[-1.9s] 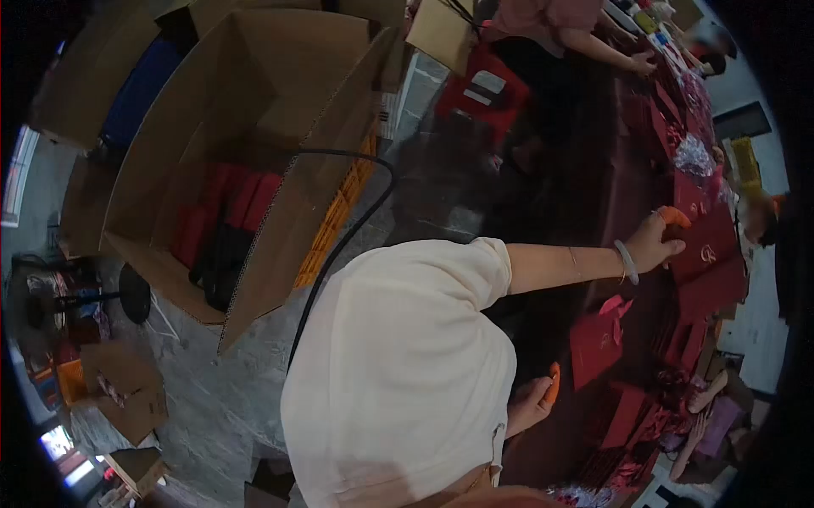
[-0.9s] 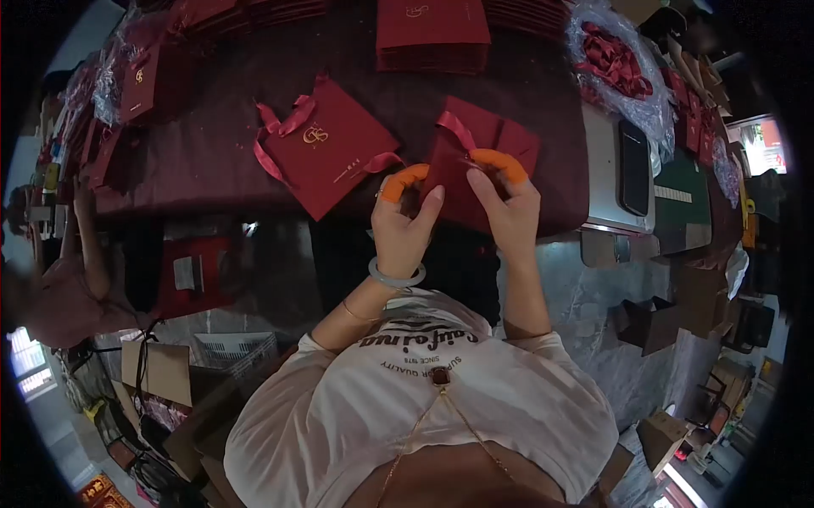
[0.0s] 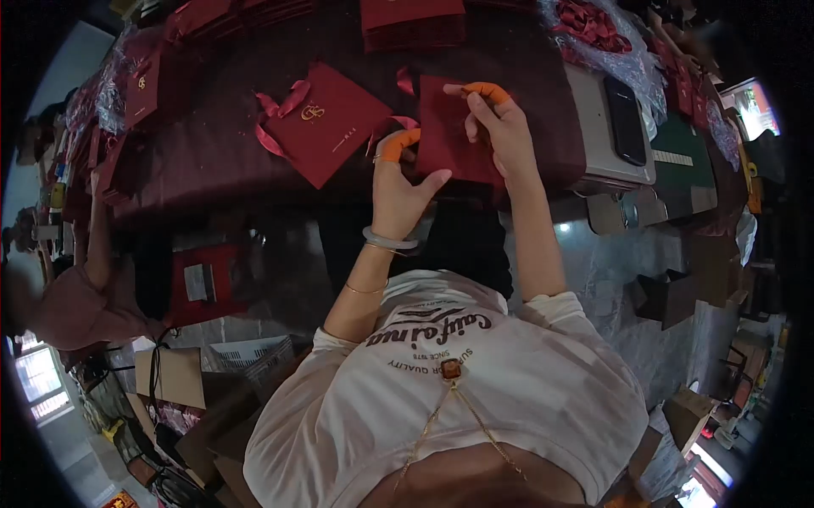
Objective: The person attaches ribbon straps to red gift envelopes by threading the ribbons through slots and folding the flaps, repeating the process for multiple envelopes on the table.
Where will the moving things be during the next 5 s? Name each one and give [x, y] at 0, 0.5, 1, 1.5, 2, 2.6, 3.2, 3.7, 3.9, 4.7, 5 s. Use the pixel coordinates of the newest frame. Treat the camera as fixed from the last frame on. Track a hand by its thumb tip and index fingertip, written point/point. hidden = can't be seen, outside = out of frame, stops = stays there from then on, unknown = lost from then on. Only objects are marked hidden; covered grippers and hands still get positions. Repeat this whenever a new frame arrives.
red gift bag with gold logo: [458, 133] [460, 122] [492, 80] [508, 90] [465, 80] [464, 106] [464, 91] [460, 90] stops
red satin ribbon: [491, 159] [507, 162] [505, 159] [535, 133] [513, 140] [515, 158] [539, 184] [483, 156] [475, 155] hidden hidden
left hand: [440, 162]/[417, 136] [445, 181]/[416, 148] [434, 80]/[414, 58] [454, 92]/[447, 76] [427, 100]/[417, 80] [391, 103]/[410, 84] [444, 129]/[430, 124] [433, 123]/[423, 112] [431, 122]/[424, 115] [430, 127]/[423, 116] [432, 129]/[424, 118]
right hand: [475, 92]/[461, 91] [515, 93]/[501, 87] [522, 104]/[526, 95] [542, 91]/[539, 89] [509, 85]/[508, 75] [516, 125]/[526, 98] [563, 135]/[560, 123] [464, 118]/[463, 110] [462, 120]/[463, 110] [449, 125]/[449, 112] [448, 127]/[447, 115]

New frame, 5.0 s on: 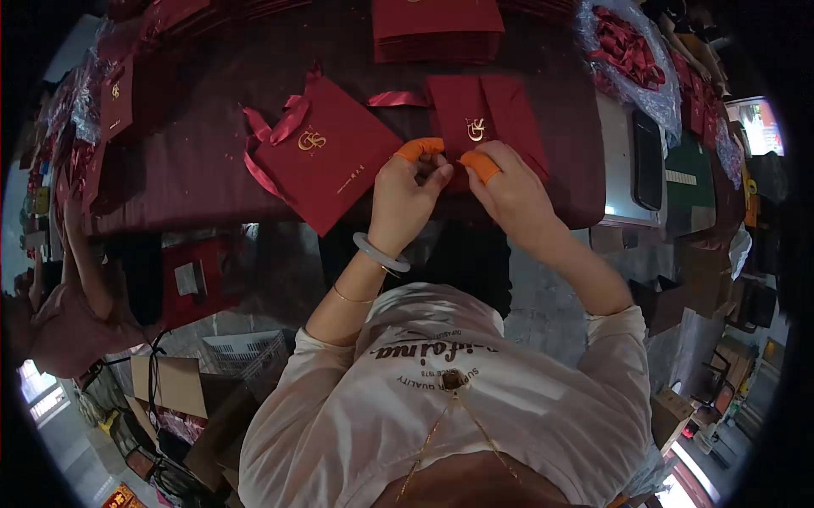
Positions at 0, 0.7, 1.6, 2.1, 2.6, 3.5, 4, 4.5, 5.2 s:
red gift bag with gold logo: [483, 127] [455, 115] [490, 141] [490, 149] [492, 152] [498, 153] [484, 144] [481, 146] [481, 150]
red satin ribbon: hidden [497, 203] [477, 185] [461, 184] [454, 184] [480, 220] [491, 222] [485, 183] [471, 181]
left hand: [452, 172]/[443, 155] [442, 161]/[438, 149] [437, 181]/[442, 149] [380, 199]/[376, 185] [359, 182]/[346, 154] [458, 153]/[433, 117] [443, 143]/[419, 113] [441, 139]/[411, 101] [441, 136]/[419, 102]
right hand: [471, 172]/[471, 159] [466, 157]/[464, 152] [489, 134]/[477, 107] [487, 142]/[481, 114] [516, 167]/[517, 149] [568, 251]/[558, 237] [547, 313]/[549, 288] [486, 104]/[481, 86] [465, 114]/[466, 105]

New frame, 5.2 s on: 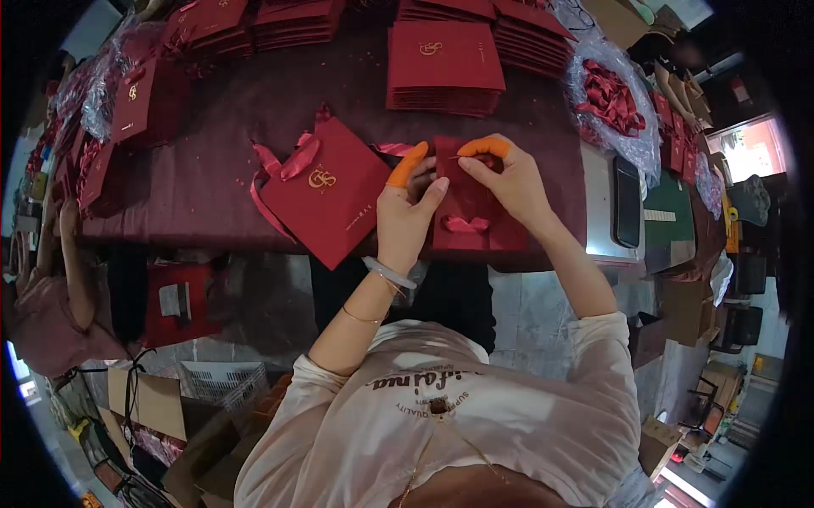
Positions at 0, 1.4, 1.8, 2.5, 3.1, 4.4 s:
red gift bag with gold logo: [328, 190] [328, 190] [328, 190] [328, 190] [328, 190] [343, 247]
red gift bag with gold logo: [478, 197] [477, 207] [486, 210] [495, 213] [491, 211] [323, 190]
red satin ribbon: [467, 225] [466, 224] [481, 222] [478, 230] [447, 197] [309, 143]
left hand: [444, 182]/[425, 150] [444, 185]/[428, 152] [446, 172]/[452, 144] [419, 180]/[422, 171] [410, 238]/[414, 203] [285, 250]/[263, 231]
right hand: [466, 163]/[467, 155] [462, 174]/[460, 162] [501, 160]/[478, 161] [507, 143]/[478, 134] [500, 147]/[472, 140] [362, 172]/[374, 129]

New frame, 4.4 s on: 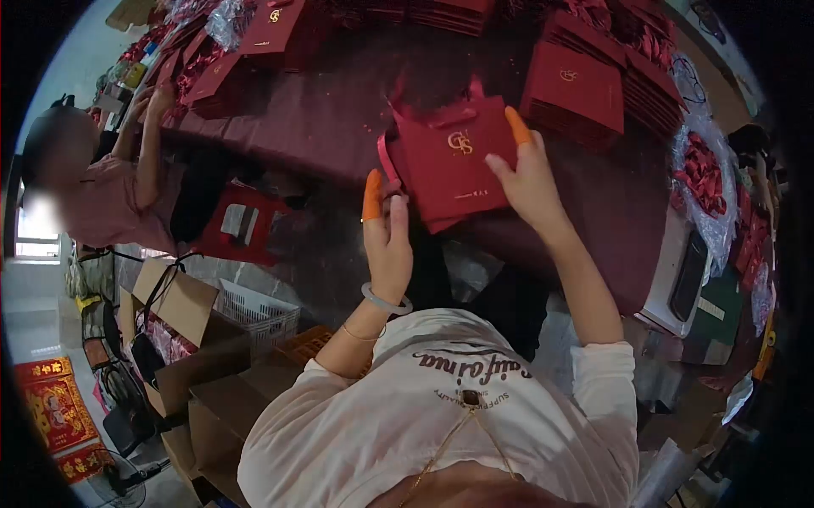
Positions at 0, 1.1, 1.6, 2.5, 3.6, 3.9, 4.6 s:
red gift bag with gold logo: [448, 218] [358, 78] [352, 61] hidden hidden hidden hidden
red gift bag with gold logo: [458, 159] [361, 58] [361, 39] [354, 39] stops
red gift bag with gold logo: [575, 84] [575, 84] [575, 84] [576, 86] [600, 156] [555, 188] [556, 188]
red satin ribbon: [452, 117] [364, 35] hidden hidden hidden hidden hidden
red satin ribbon: hidden hidden hidden hidden [650, 204] [637, 242] [622, 251]
left hand: [401, 199]/[381, 176] [315, 71]/[303, 63] [381, 64]/[367, 36] [565, 122]/[527, 81] [580, 168]/[568, 125] [524, 225]/[506, 189] [518, 231]/[505, 201]
right hand: [488, 159]/[507, 127] [488, 164]/[492, 139] [486, 164]/[489, 143] [579, 204]/[585, 184] [603, 182]/[596, 174] [558, 213]/[557, 200] [531, 215]/[532, 206]

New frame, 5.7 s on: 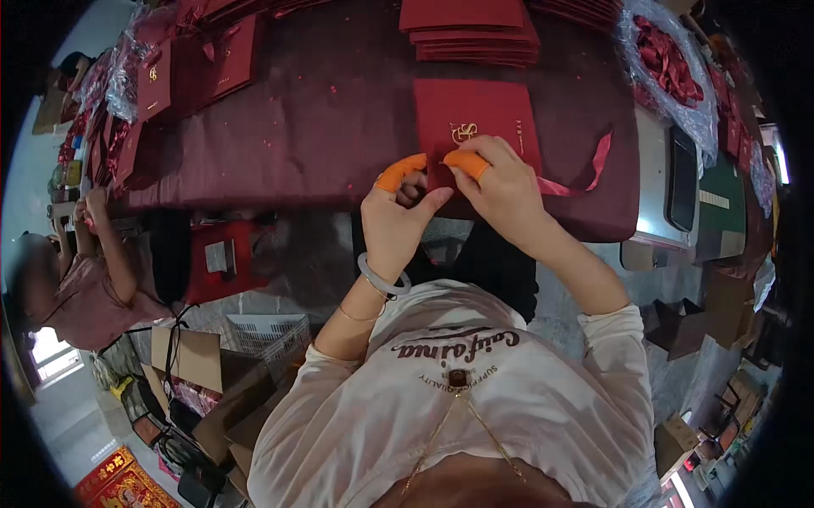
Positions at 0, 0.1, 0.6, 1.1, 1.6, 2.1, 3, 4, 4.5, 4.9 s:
red gift bag with gold logo: [476, 132] [475, 133] [477, 132] [477, 131] [481, 132] [470, 129] [479, 142] [464, 143] [452, 153] [451, 160]
red satin ribbon: [579, 188] [578, 188] [581, 191] [586, 184] [600, 173] [573, 189] [503, 177] [499, 166] [451, 184] [442, 188]
left hand: [450, 193]/[424, 163] [449, 192]/[422, 163] [448, 195]/[422, 165] [449, 193]/[426, 166] [438, 182]/[435, 165] [402, 176]/[413, 155] [448, 158]/[415, 127] [419, 155]/[391, 128] [415, 163]/[390, 130] [407, 168]/[382, 129]
right hand: [459, 171]/[456, 157] [463, 178]/[455, 161] [455, 172]/[452, 156] [453, 173]/[447, 157] [466, 158]/[450, 138] [462, 158]/[464, 128] [556, 189]/[563, 169] [569, 171]/[573, 158] [474, 121]/[466, 107] [431, 135]/[427, 121]

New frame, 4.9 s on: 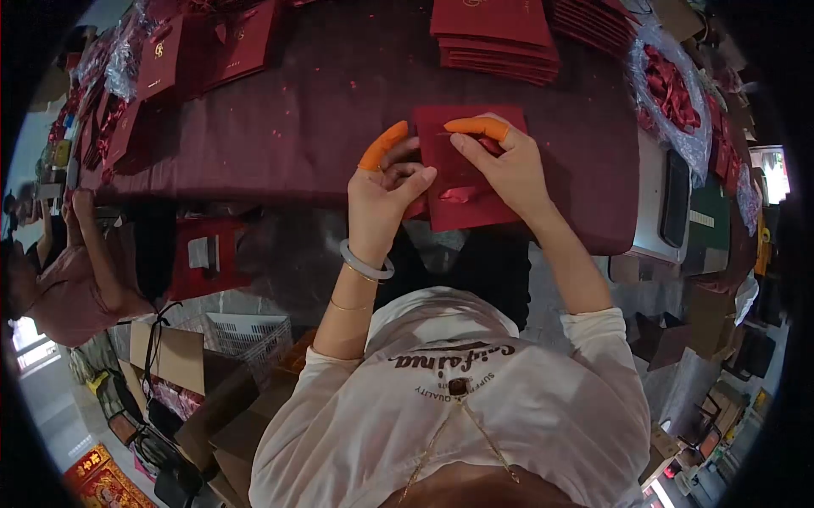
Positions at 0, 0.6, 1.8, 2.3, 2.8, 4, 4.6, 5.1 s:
red gift bag with gold logo: [473, 168] [473, 166] [479, 169] [479, 170] [478, 173] [473, 183] [472, 140] [478, 140]
red satin ribbon: [463, 194] [463, 195] [465, 197] [465, 201] [462, 198] [427, 168] [409, 182] [396, 146]
left hand: [431, 171]/[405, 130] [435, 179]/[408, 130] [432, 177]/[407, 136] [430, 177]/[406, 136] [422, 164]/[407, 132] [393, 231]/[380, 179] [418, 116]/[374, 74] [444, 198]/[427, 174]
right hand: [457, 141]/[453, 128] [453, 145]/[451, 134] [446, 152]/[439, 141] [446, 157]/[437, 146] [441, 146]/[440, 134] [472, 103]/[444, 111] [625, 84]/[626, 67] [671, 109]/[664, 97]

